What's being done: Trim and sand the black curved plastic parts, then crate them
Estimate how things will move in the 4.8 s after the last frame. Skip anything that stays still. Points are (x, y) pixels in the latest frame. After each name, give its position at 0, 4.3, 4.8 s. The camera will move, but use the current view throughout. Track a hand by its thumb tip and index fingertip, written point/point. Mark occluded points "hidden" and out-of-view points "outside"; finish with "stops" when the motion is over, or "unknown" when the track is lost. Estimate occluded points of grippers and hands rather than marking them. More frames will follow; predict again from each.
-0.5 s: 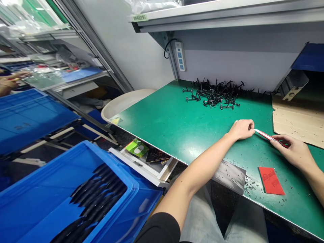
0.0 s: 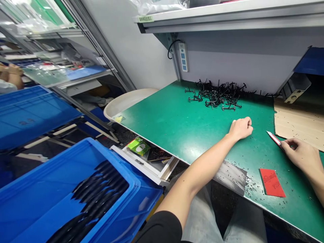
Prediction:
left hand: (249, 127)/(250, 127) outside (256, 143)/(256, 132)

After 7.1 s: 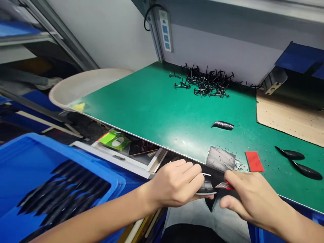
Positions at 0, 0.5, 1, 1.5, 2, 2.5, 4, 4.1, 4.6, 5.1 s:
red utility knife: (228, 186) (223, 195) (244, 167) (260, 164) (273, 161) (252, 184) hidden (290, 167) (268, 194) (260, 201)
short black curved part: (207, 186) (210, 198) (199, 154) (178, 119) stops
short black curved part: (223, 126) (223, 126) (223, 126) (223, 126) (230, 133) (271, 193) (228, 136) stops
long black curved part: (307, 171) (307, 171) (307, 171) (307, 171) (307, 171) (307, 171) hidden (260, 181) (242, 195) (245, 200)
left hand: (210, 188)/(192, 187) (203, 191)/(194, 198) (194, 150)/(194, 153) (219, 131)/(221, 125) (224, 138)/(221, 136) (237, 177)/(225, 184) (277, 171)/(271, 182) (282, 185)/(273, 194) (253, 196)/(248, 212) (250, 198)/(244, 212)
right hand: (219, 200)/(231, 192) (210, 215)/(227, 197) (239, 171)/(250, 181) unknown

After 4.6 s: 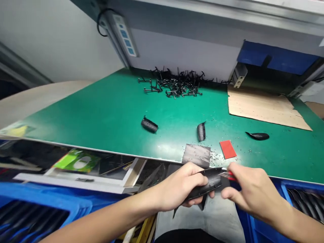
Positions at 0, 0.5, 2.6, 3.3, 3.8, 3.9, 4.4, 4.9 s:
red utility knife: (232, 176) (236, 185) (256, 172) (215, 205) (245, 201) (241, 200) (317, 163) (277, 151)
long black curved part: (208, 184) (214, 188) (268, 157) stops
long black curved part: (258, 136) (258, 136) (190, 202) (198, 213) (211, 210) (217, 207) (288, 147) (278, 155)
left hand: (210, 181)/(209, 197) (214, 184)/(209, 199) (197, 186)/(193, 203) (197, 218)/(201, 232) (210, 213)/(211, 227) (215, 210)/(215, 227) (205, 175)/(203, 165) (151, 128)/(142, 142)
right hand: (222, 190)/(233, 180) (219, 198)/(234, 190) (239, 175)/(252, 175) (202, 225)/(222, 199) (223, 203)/(229, 207) (219, 205)/(218, 201) (302, 154)/(299, 159) unknown

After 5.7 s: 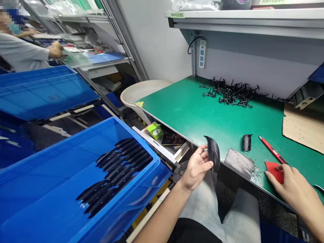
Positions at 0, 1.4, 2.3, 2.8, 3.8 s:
red sanding pad: (275, 171) (228, 186) (235, 179) (239, 176) (246, 165)
short black curved part: (214, 153) (219, 177) (222, 172) (229, 175) (227, 164)
left hand: (214, 163)/(211, 149) (219, 142)/(220, 159) (217, 136)/(222, 153) (231, 137)/(230, 154) (221, 133)/(231, 148)
right hand: (269, 172)/(278, 173) (231, 191)/(234, 170) (237, 183)/(241, 161) (239, 180)/(243, 159) (247, 182)/(252, 160)

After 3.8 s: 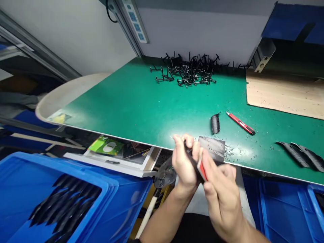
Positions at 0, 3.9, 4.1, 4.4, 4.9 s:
left hand: (173, 133)/(187, 148) outside outside outside outside

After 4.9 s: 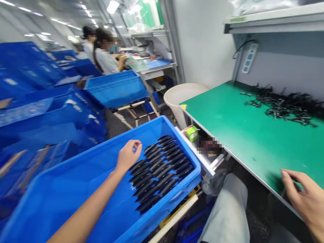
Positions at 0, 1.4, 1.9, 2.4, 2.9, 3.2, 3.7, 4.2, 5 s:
left hand: (144, 144)/(144, 144) outside outside outside outside outside outside outside outside

